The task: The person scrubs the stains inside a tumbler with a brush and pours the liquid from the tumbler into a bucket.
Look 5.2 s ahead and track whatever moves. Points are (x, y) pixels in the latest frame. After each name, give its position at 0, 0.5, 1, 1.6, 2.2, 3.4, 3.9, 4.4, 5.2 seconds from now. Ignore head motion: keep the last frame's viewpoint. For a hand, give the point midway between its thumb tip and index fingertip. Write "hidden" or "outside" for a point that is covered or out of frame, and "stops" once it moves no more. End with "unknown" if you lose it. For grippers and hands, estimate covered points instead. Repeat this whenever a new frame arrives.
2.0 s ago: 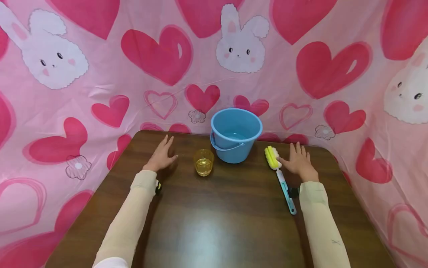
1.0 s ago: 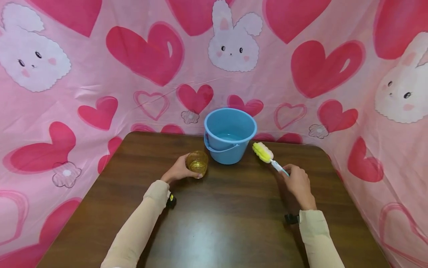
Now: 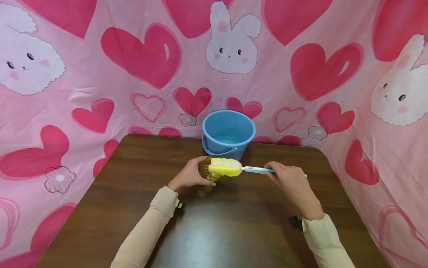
amber transparent tumbler: (209, 170) (212, 167) (215, 170) (218, 172) (214, 169) (217, 170) (216, 171) (217, 172) (219, 174)
yellow sponge brush with blue and white handle: (253, 169) (245, 163) (248, 162) (242, 167) (248, 163) (247, 165) (244, 168) (251, 167) (245, 168)
left hand: (214, 174) (219, 171) (220, 175) (222, 177) (221, 174) (222, 174) (222, 176) (223, 177) (225, 179)
right hand: (265, 173) (257, 165) (260, 161) (253, 166) (262, 163) (264, 162) (263, 167) (273, 167) (261, 165)

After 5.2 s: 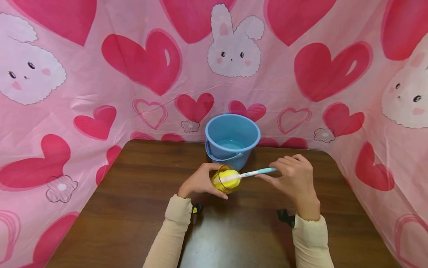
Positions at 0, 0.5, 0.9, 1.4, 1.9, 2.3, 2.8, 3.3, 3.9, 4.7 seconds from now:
yellow sponge brush with blue and white handle: (249, 174) (255, 172) (255, 174) (249, 174) (253, 174) (259, 172) (253, 172) (256, 175) (252, 177) (259, 170)
right hand: (267, 172) (275, 171) (275, 173) (267, 173) (269, 172) (278, 170) (270, 171) (275, 175) (269, 176) (279, 168)

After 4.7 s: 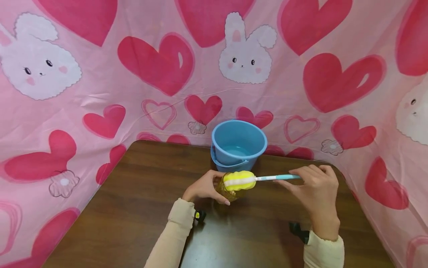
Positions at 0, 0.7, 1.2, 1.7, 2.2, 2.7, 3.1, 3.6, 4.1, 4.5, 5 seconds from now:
amber transparent tumbler: (228, 187) (229, 185) (232, 186) (231, 187) (237, 192) (238, 188) (235, 188) (234, 186) stops
yellow sponge brush with blue and white handle: (266, 178) (254, 180) (266, 182) (258, 182) (269, 183) (274, 179) (263, 181) (267, 182) (269, 181) (261, 182) (258, 182)
left hand: (233, 193) (234, 190) (236, 191) (237, 193) (244, 198) (242, 194) (241, 193) (239, 192) stops
right hand: (287, 176) (269, 179) (285, 182) (276, 183) (286, 183) (295, 180) (281, 180) (286, 182) (289, 181) (280, 182) (274, 183)

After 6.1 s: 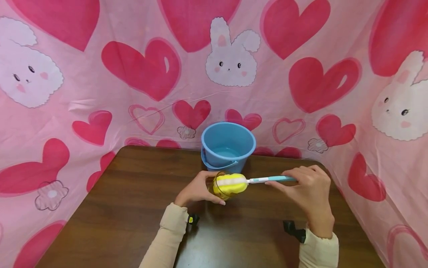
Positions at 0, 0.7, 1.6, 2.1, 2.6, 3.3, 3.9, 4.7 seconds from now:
yellow sponge brush with blue and white handle: (258, 180) (247, 182) (255, 181) (253, 181) (247, 182) (250, 183) (253, 182) (256, 181)
right hand: (278, 181) (260, 181) (274, 179) (270, 180) (261, 183) (267, 183) (271, 183) (276, 181)

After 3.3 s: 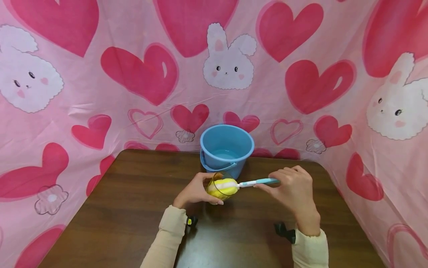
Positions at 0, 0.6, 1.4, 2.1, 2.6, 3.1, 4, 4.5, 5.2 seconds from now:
left hand: (223, 191) (224, 191) (222, 190) (225, 192) (225, 193) (224, 191) (224, 191) (226, 192) (230, 196)
right hand: (265, 183) (269, 183) (274, 181) (264, 182) (263, 183) (268, 183) (273, 181) (271, 181) (263, 182)

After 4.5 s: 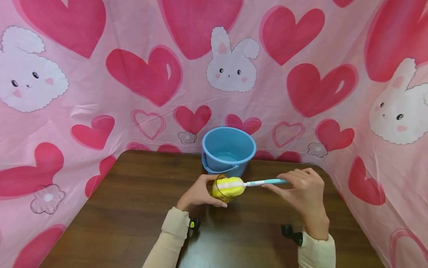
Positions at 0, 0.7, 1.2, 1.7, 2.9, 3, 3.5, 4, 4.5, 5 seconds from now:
yellow sponge brush with blue and white handle: (255, 183) (252, 186) (256, 187) (264, 186) (253, 186) (255, 185) (257, 184) (263, 181) (256, 181) (250, 185)
left hand: (227, 194) (232, 198) (235, 199) (234, 199) (230, 196) stops
right hand: (274, 182) (266, 184) (270, 184) (282, 184) (267, 185) (270, 185) (277, 184) (284, 181) (274, 181) (266, 184)

